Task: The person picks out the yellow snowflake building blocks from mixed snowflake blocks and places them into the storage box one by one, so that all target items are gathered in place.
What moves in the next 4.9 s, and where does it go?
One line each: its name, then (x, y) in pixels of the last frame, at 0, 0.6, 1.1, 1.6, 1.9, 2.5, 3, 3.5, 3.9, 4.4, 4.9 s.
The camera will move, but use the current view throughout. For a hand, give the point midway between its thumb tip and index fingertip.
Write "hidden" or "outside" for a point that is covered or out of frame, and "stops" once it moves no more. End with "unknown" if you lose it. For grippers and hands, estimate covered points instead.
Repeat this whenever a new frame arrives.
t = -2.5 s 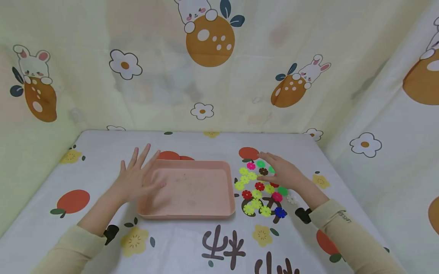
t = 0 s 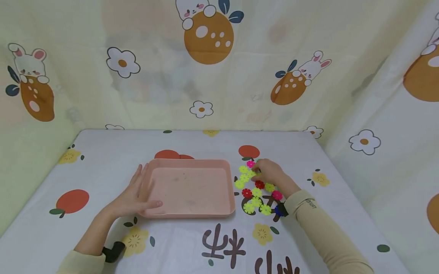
yellow snowflake block: (251, 174) (251, 174) (252, 171) (252, 170) (251, 169) (247, 165) (239, 160) (227, 158) (215, 157) (197, 163) (186, 167)
left hand: (164, 180) (164, 190) (162, 192) (163, 192) (165, 191) (167, 188) stops
right hand: (257, 175) (258, 176) (258, 173) (258, 172) (257, 170) (253, 166) (245, 162) (234, 159) (222, 158) (206, 164) (196, 169)

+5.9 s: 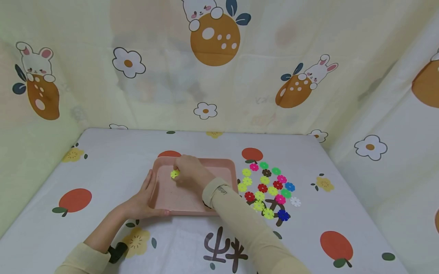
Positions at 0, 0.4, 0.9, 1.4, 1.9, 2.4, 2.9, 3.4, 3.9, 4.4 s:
right hand: (185, 174) (184, 176) (185, 177) (187, 177) (191, 169) (203, 165) (216, 164) (231, 163) (246, 164) (251, 167)

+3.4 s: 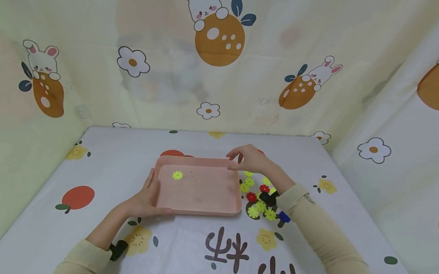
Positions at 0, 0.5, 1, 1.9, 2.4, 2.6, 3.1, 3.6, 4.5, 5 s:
yellow snowflake block: (248, 174) (248, 174) (248, 174) (248, 174) (248, 173) (249, 173) (249, 172) (250, 171) (244, 167) (228, 166)
right hand: (234, 163) (248, 164) (254, 167) (255, 172) (255, 172) (255, 173) (256, 173) (257, 171) (251, 168) (236, 167)

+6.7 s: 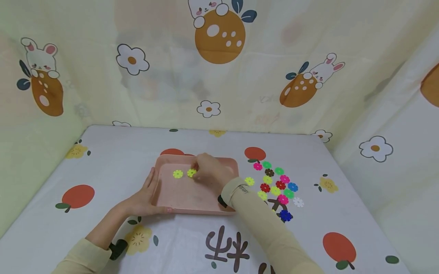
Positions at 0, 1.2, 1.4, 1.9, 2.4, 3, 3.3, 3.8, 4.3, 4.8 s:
right hand: (202, 173) (200, 174) (200, 174) (202, 168) (211, 167) (230, 169) (241, 171) (251, 174) (254, 177) (255, 179)

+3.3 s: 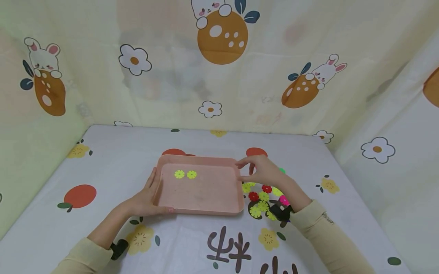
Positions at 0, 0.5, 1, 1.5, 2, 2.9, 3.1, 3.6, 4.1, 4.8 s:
yellow snowflake block: (251, 183) (251, 183) (251, 183) (251, 183) (251, 182) (251, 181) (251, 181) (250, 177) (242, 173) (221, 173)
right hand: (243, 171) (252, 175) (256, 177) (256, 180) (256, 181) (257, 182) (257, 181) (256, 177) (247, 174) (227, 174)

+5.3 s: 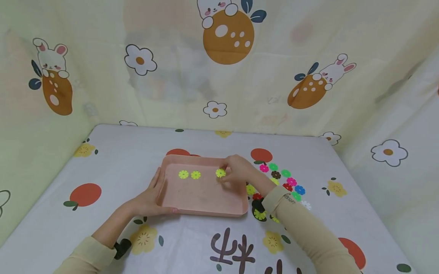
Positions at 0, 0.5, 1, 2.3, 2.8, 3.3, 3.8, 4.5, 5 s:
yellow snowflake block: (220, 173) (215, 167) (209, 170) (208, 175) stops
right hand: (226, 174) (223, 168) (217, 172) (218, 175) (219, 170) (226, 169) (243, 173) (256, 179) (255, 185)

